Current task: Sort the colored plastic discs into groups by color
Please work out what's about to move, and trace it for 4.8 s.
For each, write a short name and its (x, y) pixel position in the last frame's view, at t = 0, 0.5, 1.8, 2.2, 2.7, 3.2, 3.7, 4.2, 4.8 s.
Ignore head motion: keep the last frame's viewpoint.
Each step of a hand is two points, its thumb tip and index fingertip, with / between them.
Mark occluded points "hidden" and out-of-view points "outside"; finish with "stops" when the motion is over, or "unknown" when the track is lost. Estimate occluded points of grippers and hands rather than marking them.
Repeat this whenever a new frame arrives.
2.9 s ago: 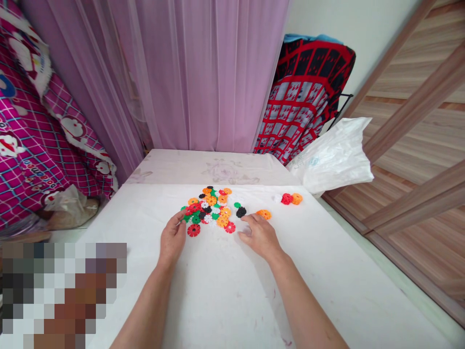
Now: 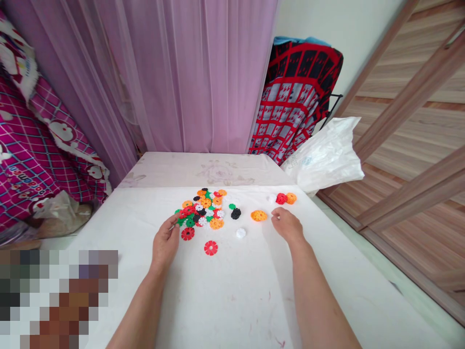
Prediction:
orange plastic disc: (217, 223) (217, 223) (233, 216) (263, 211) (256, 214) (257, 215) (257, 215) (257, 215) hidden
orange plastic disc: hidden hidden (218, 224) (218, 224) (218, 224) (216, 223) (215, 225) (216, 223) (257, 211)
right hand: (274, 218)/(270, 216) (270, 220)/(264, 224) (231, 219)/(232, 211) (262, 214)/(261, 210) (251, 213)/(247, 212) (217, 226)/(221, 220) (218, 230)/(221, 222) (217, 227)/(219, 220) (255, 213)/(258, 205)

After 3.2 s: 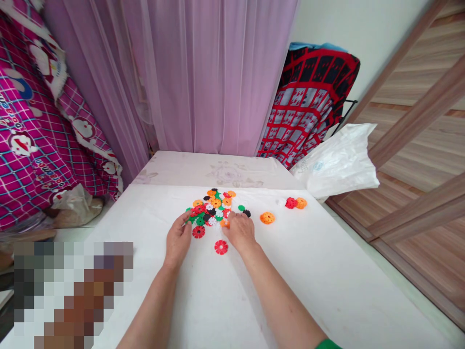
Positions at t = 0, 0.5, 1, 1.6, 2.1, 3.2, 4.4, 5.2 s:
orange plastic disc: (225, 223) (225, 225) (225, 224) (266, 213) (267, 216) stops
red plastic disc: (198, 232) (198, 232) (198, 232) (198, 232) (198, 232) (220, 229) (225, 240) (225, 240)
left hand: (189, 222)/(192, 211) (189, 222)/(192, 211) (190, 222)/(191, 212) (190, 222)/(190, 213) (190, 222)/(190, 213) (180, 220)/(179, 211) (182, 219)/(182, 211) (183, 220)/(182, 211)
right hand: (226, 227)/(230, 220) (227, 230)/(229, 223) (226, 227)/(228, 221) (265, 215)/(268, 208) (269, 217)/(271, 210) (218, 235)/(218, 222) (235, 218)/(228, 219) (227, 216)/(230, 210)

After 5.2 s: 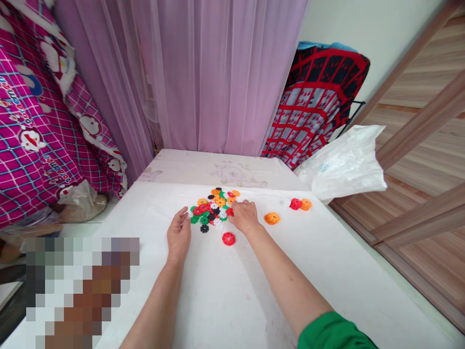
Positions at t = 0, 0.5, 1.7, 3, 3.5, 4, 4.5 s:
red plastic disc: (230, 212) (230, 234) hidden (228, 238) stops
white plastic disc: (219, 225) (219, 225) (217, 223) (252, 227) (253, 230) (254, 234) hidden
white plastic disc: hidden hidden hidden (235, 216) (234, 216) (267, 227) (255, 232)
right hand: (231, 214)/(235, 209) (233, 241)/(231, 237) (215, 224)/(216, 219) (251, 228)/(246, 223) (236, 220)/(234, 215) (263, 231)/(260, 222) (257, 235)/(253, 229)

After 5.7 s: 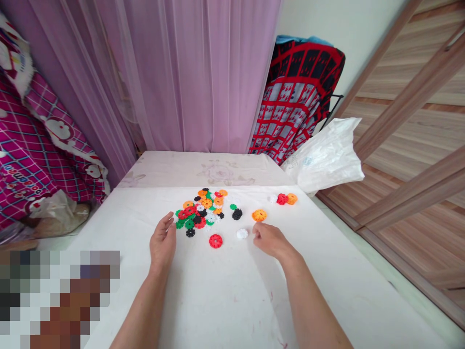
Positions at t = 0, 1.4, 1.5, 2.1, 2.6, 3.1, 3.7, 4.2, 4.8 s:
red plastic disc: (216, 240) (213, 245) (212, 249) (213, 244) stops
white plastic disc: (211, 218) (211, 218) (211, 218) (211, 218) (211, 218) (211, 218) (211, 218) (212, 218) (244, 219)
left hand: (173, 223)/(172, 214) (171, 226)/(170, 218) (168, 228)/(167, 221) (178, 252)/(173, 234) (174, 252)/(166, 235) (169, 254)/(169, 242) (171, 236)/(176, 229) unknown
right hand: (259, 240)/(252, 235) (214, 250)/(204, 239) (215, 250)/(204, 245) (213, 247)/(208, 239) (227, 265)/(220, 254) (224, 270)/(215, 269) (225, 256)/(219, 255) (214, 223)/(212, 218) (238, 219)/(235, 216)

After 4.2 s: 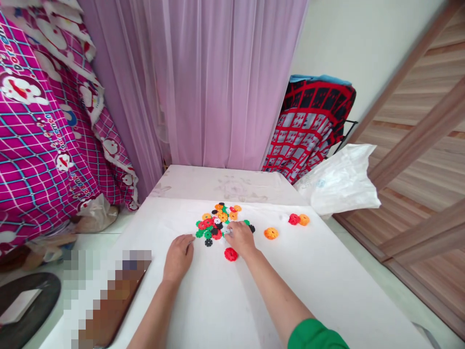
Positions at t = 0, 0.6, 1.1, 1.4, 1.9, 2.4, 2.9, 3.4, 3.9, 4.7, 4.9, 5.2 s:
white plastic disc: (227, 231) (258, 235) (254, 248) (253, 248) (253, 247) hidden hidden hidden hidden hidden hidden hidden
white plastic disc: hidden hidden hidden hidden (231, 233) (231, 232) (234, 233) (258, 245) (254, 245) (254, 248) hidden hidden
white plastic disc: hidden hidden hidden hidden hidden hidden hidden (222, 241) (222, 241) (223, 240) (242, 237) (259, 247)
right hand: (228, 235)/(227, 230) (252, 234)/(249, 231) (256, 250)/(252, 244) (256, 251)/(252, 246) (256, 252)/(250, 244) (231, 235)/(232, 232) (236, 234)/(237, 230) (258, 247)/(257, 243) (254, 248)/(253, 241) (225, 241)/(225, 235) (240, 239)/(239, 233) (260, 249)/(259, 243)

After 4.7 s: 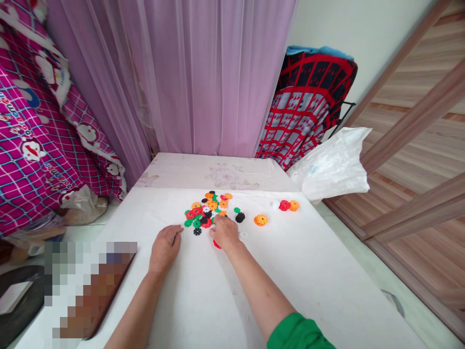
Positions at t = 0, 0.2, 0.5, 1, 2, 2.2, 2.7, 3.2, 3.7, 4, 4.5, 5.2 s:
orange plastic disc: (261, 219) (261, 219) (261, 219) (261, 219) (261, 219) (261, 219) (261, 219) (261, 219) (261, 219) (261, 219) (261, 218) (276, 222)
white plastic disc: (213, 228) (231, 225) (249, 233) (243, 234) hidden hidden hidden hidden hidden hidden hidden hidden
stack of white discs: hidden hidden (242, 236) (243, 235) (277, 225) (277, 215) (278, 214) (279, 214) (276, 211) stops
right hand: (214, 229)/(215, 223) (229, 227)/(229, 220) (249, 236)/(248, 230) (246, 240)/(243, 229) (277, 228)/(278, 220) (276, 218)/(278, 211) (277, 218)/(281, 211) (281, 222)/(277, 222) (280, 219)/(276, 217) (281, 218)/(276, 217) (257, 226)/(264, 211) (273, 225)/(277, 216)

